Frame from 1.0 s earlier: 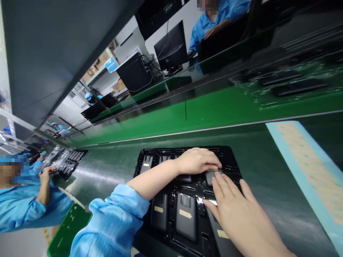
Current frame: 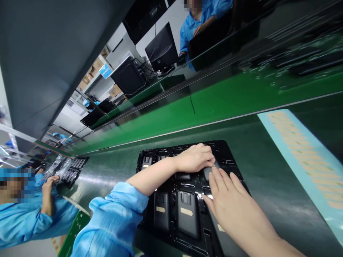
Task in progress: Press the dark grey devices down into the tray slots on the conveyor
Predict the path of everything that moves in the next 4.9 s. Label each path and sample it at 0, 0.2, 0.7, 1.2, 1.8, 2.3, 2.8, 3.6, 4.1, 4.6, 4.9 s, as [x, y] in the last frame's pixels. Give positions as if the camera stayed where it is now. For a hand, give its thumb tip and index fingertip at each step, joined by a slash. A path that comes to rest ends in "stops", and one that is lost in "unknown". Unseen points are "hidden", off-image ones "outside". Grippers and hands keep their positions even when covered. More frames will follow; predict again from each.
beige tape strip: [212, 165] [212, 165] [212, 165] [212, 165] [212, 165] hidden hidden [188, 170] hidden hidden hidden
left hand: [213, 165]/[208, 166] [215, 165]/[214, 161] [215, 164]/[210, 165] [211, 165]/[206, 163] [200, 168]/[212, 165] [212, 165]/[216, 165] [216, 167]/[213, 167] [188, 164]/[181, 167] [173, 215]/[165, 218] [191, 244]/[183, 227] [171, 164]/[175, 160]

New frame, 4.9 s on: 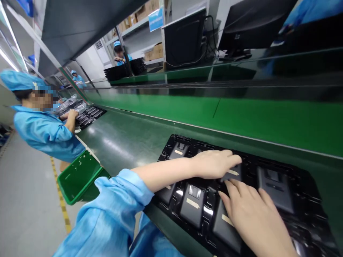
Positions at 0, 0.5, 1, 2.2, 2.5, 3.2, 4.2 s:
beige tape strip: [233, 172] hidden hidden hidden hidden hidden [221, 162]
left hand: [231, 166]/[233, 164] [240, 172]/[240, 173] [242, 172]/[236, 175] [218, 168]/[231, 170] [218, 167]/[232, 171] [243, 175]/[238, 174] [225, 160]/[220, 162]
right hand: [225, 189]/[225, 182] [226, 191]/[227, 181] [223, 191]/[227, 182] [228, 192]/[226, 181] [228, 192]/[225, 181] [227, 192]/[226, 181] [231, 194]/[225, 181]

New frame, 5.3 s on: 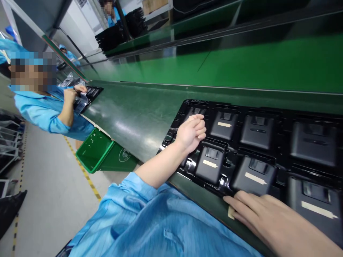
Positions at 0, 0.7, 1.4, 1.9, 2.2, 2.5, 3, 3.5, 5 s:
beige tape strip: [225, 124] [225, 124] [225, 124] [225, 124] [225, 124] [225, 124] hidden hidden [214, 122]
left hand: [201, 121]/[203, 118] [234, 133]/[234, 147] [204, 128]/[213, 127] [198, 122]/[202, 118] [192, 112]/[195, 111] [209, 100]/[213, 106] [236, 123]/[230, 123] [233, 125]/[228, 126] [223, 113]/[203, 120]

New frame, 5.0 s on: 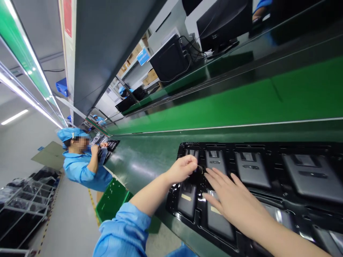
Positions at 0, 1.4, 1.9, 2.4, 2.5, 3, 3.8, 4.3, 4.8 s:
left hand: [200, 161]/[194, 166] [198, 167]/[195, 175] [177, 152]/[177, 155] [192, 164]/[192, 164] [190, 165]/[192, 163] [191, 159]/[188, 158] [193, 160]/[190, 156] [191, 159]/[188, 161] [190, 158]/[187, 161]
right hand: [206, 189]/[203, 175] [206, 193]/[190, 177] [186, 187]/[188, 173] [184, 187]/[186, 172] stops

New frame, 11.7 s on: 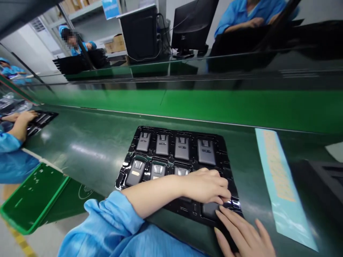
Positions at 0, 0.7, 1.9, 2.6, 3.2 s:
left hand: [224, 205]/[222, 202] [223, 201]/[219, 200] [224, 199]/[218, 197] [221, 197]/[213, 194] [227, 203]/[218, 198]

